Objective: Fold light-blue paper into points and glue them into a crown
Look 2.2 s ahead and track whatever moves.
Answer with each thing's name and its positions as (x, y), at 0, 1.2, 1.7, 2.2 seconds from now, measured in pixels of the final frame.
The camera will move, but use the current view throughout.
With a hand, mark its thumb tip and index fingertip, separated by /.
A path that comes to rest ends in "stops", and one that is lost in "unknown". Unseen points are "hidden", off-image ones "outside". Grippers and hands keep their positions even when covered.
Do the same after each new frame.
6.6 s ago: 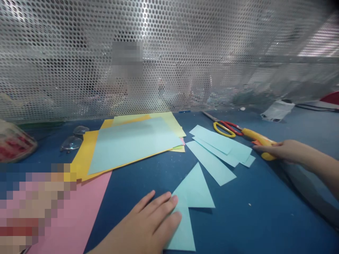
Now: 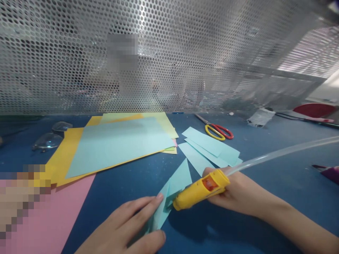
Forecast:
yellow hot glue gun: (202, 189) (197, 190) (201, 187) (201, 196)
right hand: (209, 189)/(210, 191) (199, 186)/(205, 189) (200, 182)/(209, 187) (201, 184)/(204, 188)

